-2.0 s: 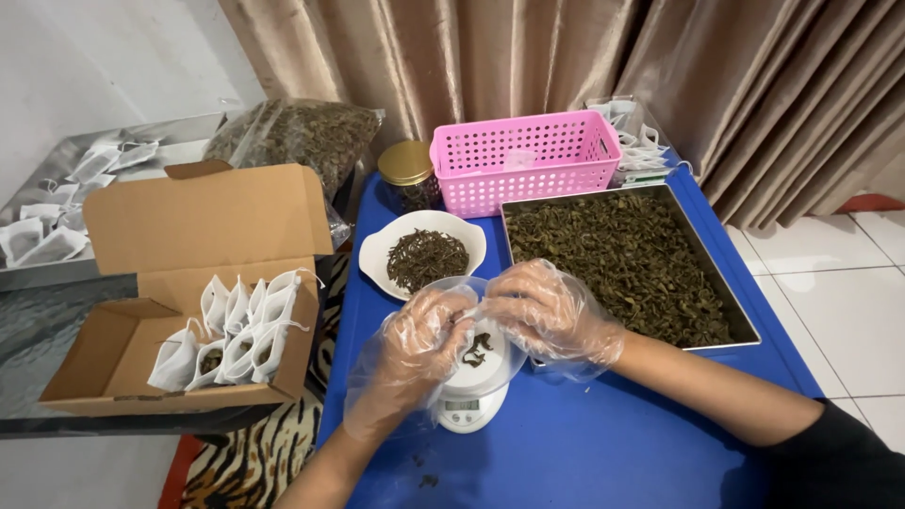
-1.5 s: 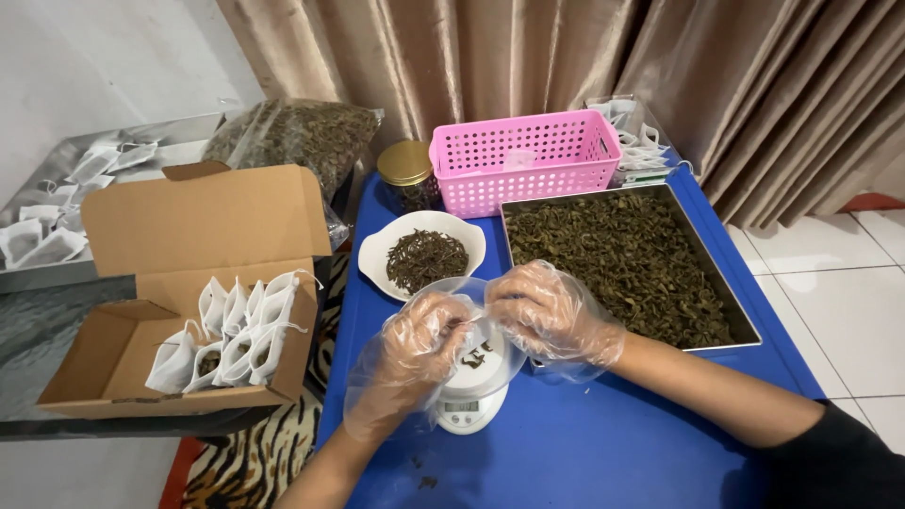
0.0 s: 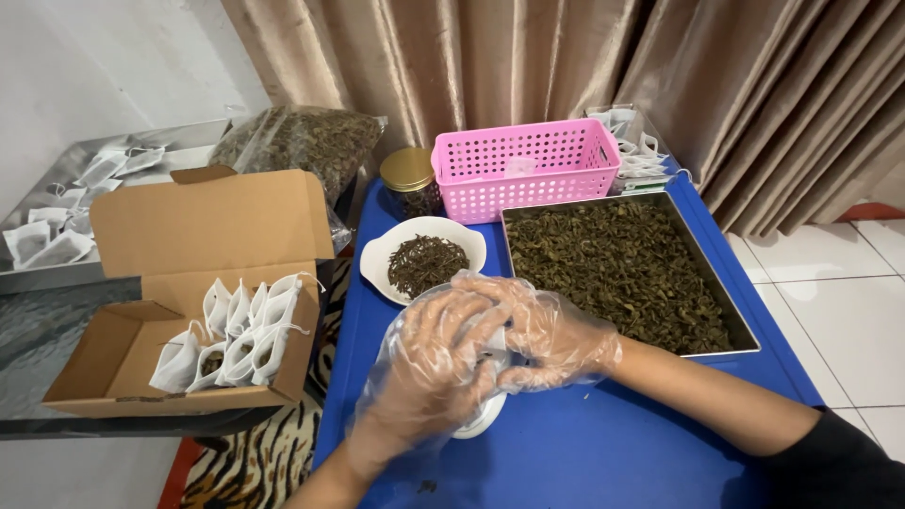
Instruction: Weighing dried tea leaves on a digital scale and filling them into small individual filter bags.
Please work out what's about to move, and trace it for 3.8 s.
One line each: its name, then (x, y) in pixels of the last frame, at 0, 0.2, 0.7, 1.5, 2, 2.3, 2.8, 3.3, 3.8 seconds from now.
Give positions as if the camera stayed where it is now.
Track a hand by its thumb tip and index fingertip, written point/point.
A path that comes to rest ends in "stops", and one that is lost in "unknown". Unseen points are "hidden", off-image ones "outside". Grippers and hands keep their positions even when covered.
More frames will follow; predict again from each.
small white filter bag: (493, 344) (496, 351) (480, 339) (429, 308) (429, 305) (429, 306) (436, 309) stops
left hand: (497, 355)/(498, 306) (513, 367)/(508, 318) (474, 346)/(480, 315) (457, 314)/(445, 281) (453, 310)/(441, 281) (451, 310)/(439, 283) (461, 313)/(445, 287) stops
right hand: (497, 379)/(460, 301) (504, 385)/(467, 329) (507, 353)/(485, 330) (481, 371)/(452, 352) (472, 322)/(459, 324) (466, 288)/(456, 286) (475, 285)/(453, 277) (465, 285)/(454, 276) (471, 299)/(464, 301)

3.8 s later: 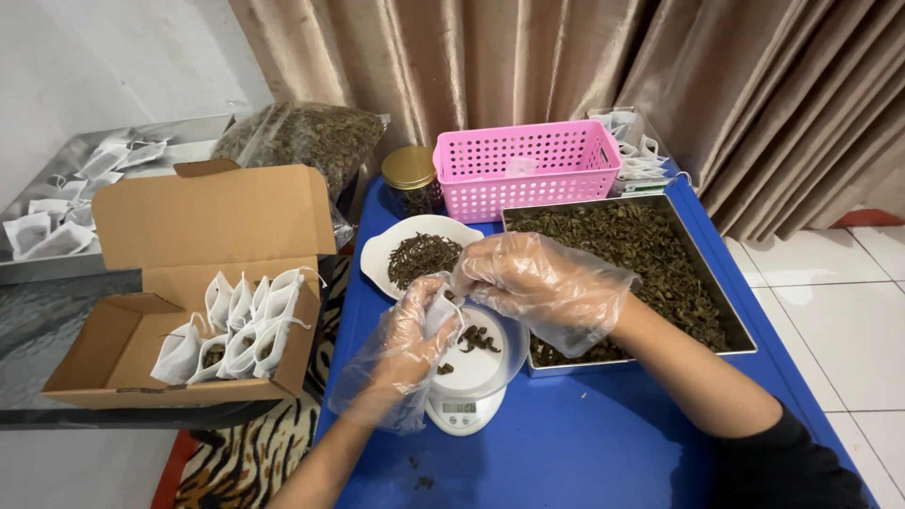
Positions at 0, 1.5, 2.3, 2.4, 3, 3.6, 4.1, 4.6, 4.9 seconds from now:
left hand: (465, 314)/(449, 282) (464, 330)/(458, 296) (455, 323)/(459, 290) (428, 325)/(449, 280) (474, 327)/(457, 299) (460, 298)/(442, 295) (448, 296)/(444, 302) (478, 335)/(456, 274) (458, 319)/(451, 298)
right hand: (472, 296)/(465, 298) (461, 307)/(455, 313) (470, 312)/(457, 315) (456, 308)/(448, 314) (443, 316)/(440, 298) (452, 300)/(453, 302) (464, 311)/(463, 317) (458, 313)/(451, 317) (439, 308)/(439, 314)

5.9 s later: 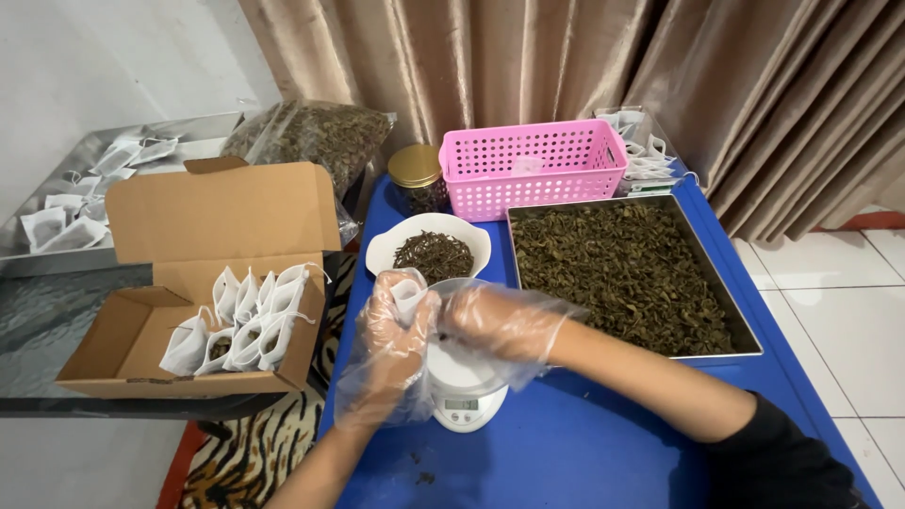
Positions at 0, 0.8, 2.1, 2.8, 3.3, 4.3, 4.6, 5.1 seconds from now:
small white filter bag: (407, 297) (444, 314) (439, 310) (424, 307) (433, 305) (439, 309) (413, 301) (422, 301)
small portion of dried tea leaves: (455, 334) (443, 282) (480, 337) (470, 339) (469, 307) (442, 303) (414, 298) (424, 296)
left hand: (445, 297)/(429, 287) (472, 316)/(451, 293) (461, 317)/(448, 296) (454, 304)/(439, 288) (454, 312)/(446, 296) (466, 318)/(454, 297) (447, 302)/(435, 288) (452, 307)/(441, 291)
right hand: (460, 290)/(436, 298) (442, 280)/(434, 266) (452, 289)/(451, 297) (458, 318)/(449, 309) (472, 314)/(467, 319) (456, 277)/(450, 280) (500, 338)/(443, 304) (462, 317)/(454, 326)

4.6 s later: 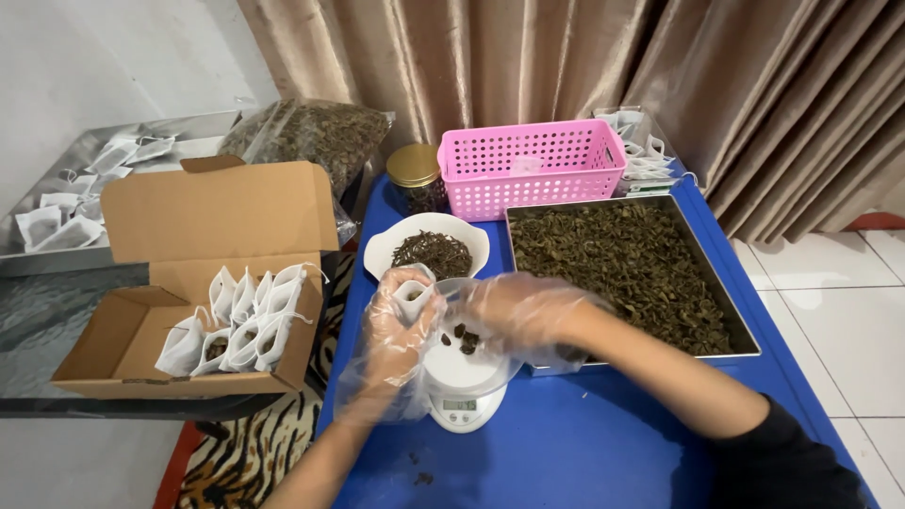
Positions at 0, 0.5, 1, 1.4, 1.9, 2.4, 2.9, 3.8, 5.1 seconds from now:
small white filter bag: (412, 298) (421, 298) (439, 309) (442, 310) (440, 311) (440, 309) (433, 301) (422, 296) (412, 299)
small portion of dried tea leaves: (413, 296) (422, 294) (442, 303) (444, 302) (444, 303) (440, 298) (436, 294) (422, 290) (412, 295)
left hand: (445, 300)/(433, 286) (450, 305)/(440, 288) (462, 317)/(455, 295) (466, 319)/(454, 294) (468, 323)/(456, 293) (470, 325)/(458, 291) (461, 316)/(455, 291) (454, 303)/(445, 288) (443, 303)/(432, 291)
right hand: (499, 336)/(441, 301) (461, 314)/(452, 323) (460, 282)/(452, 276) (459, 289)/(441, 279) (454, 293)/(448, 294) (464, 297)/(450, 299) (480, 301)/(460, 297) (469, 339)/(436, 325) (482, 305)/(453, 314)

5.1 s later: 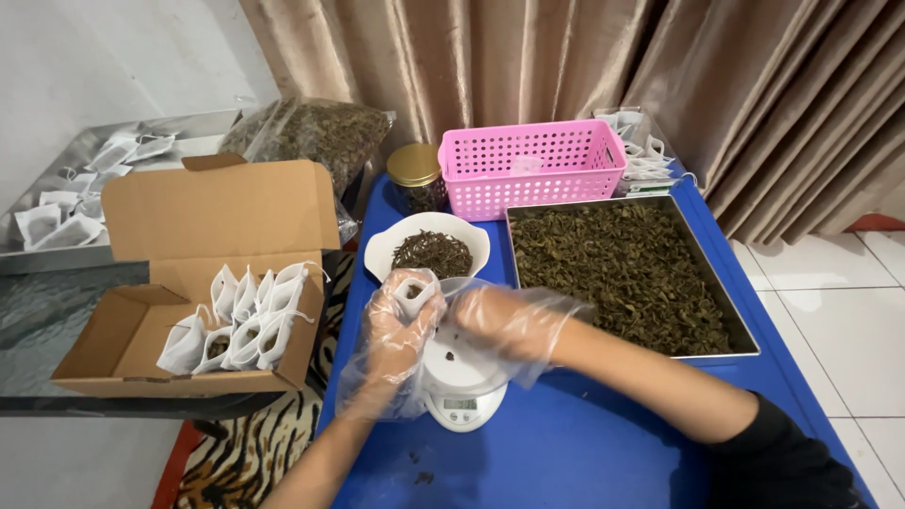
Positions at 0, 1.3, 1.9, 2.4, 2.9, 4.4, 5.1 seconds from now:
small white filter bag: (413, 296) (445, 309) (416, 297) (414, 296) (412, 297) (446, 313) (461, 308)
small portion of dried tea leaves: (413, 291) (449, 301) (416, 292) (416, 292) (413, 291) hidden hidden
left hand: (444, 300)/(434, 287) (471, 324)/(457, 286) (448, 301)/(439, 286) (450, 292)/(437, 280) (446, 296)/(434, 283) (476, 324)/(465, 289) (455, 296)/(449, 296)
right hand: (483, 302)/(454, 311) (463, 289)/(446, 288) (467, 274)/(449, 285) (477, 300)/(431, 300) (454, 349)/(462, 361) (463, 302)/(451, 301) (471, 286)/(465, 293)

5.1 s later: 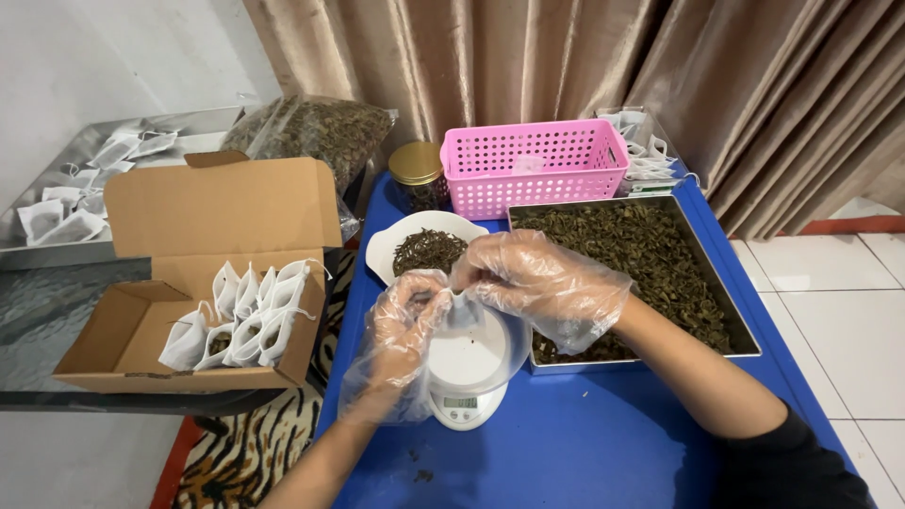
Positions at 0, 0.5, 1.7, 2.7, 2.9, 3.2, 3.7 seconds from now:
small white filter bag: (460, 307) (453, 305) (604, 154) (642, 154) (644, 132) stops
right hand: (469, 285)/(463, 292) (468, 292)/(464, 296) (625, 130)/(614, 149) (664, 152)/(651, 150) (667, 125)/(646, 130) (661, 110)/(653, 101) (626, 142)/(649, 142)

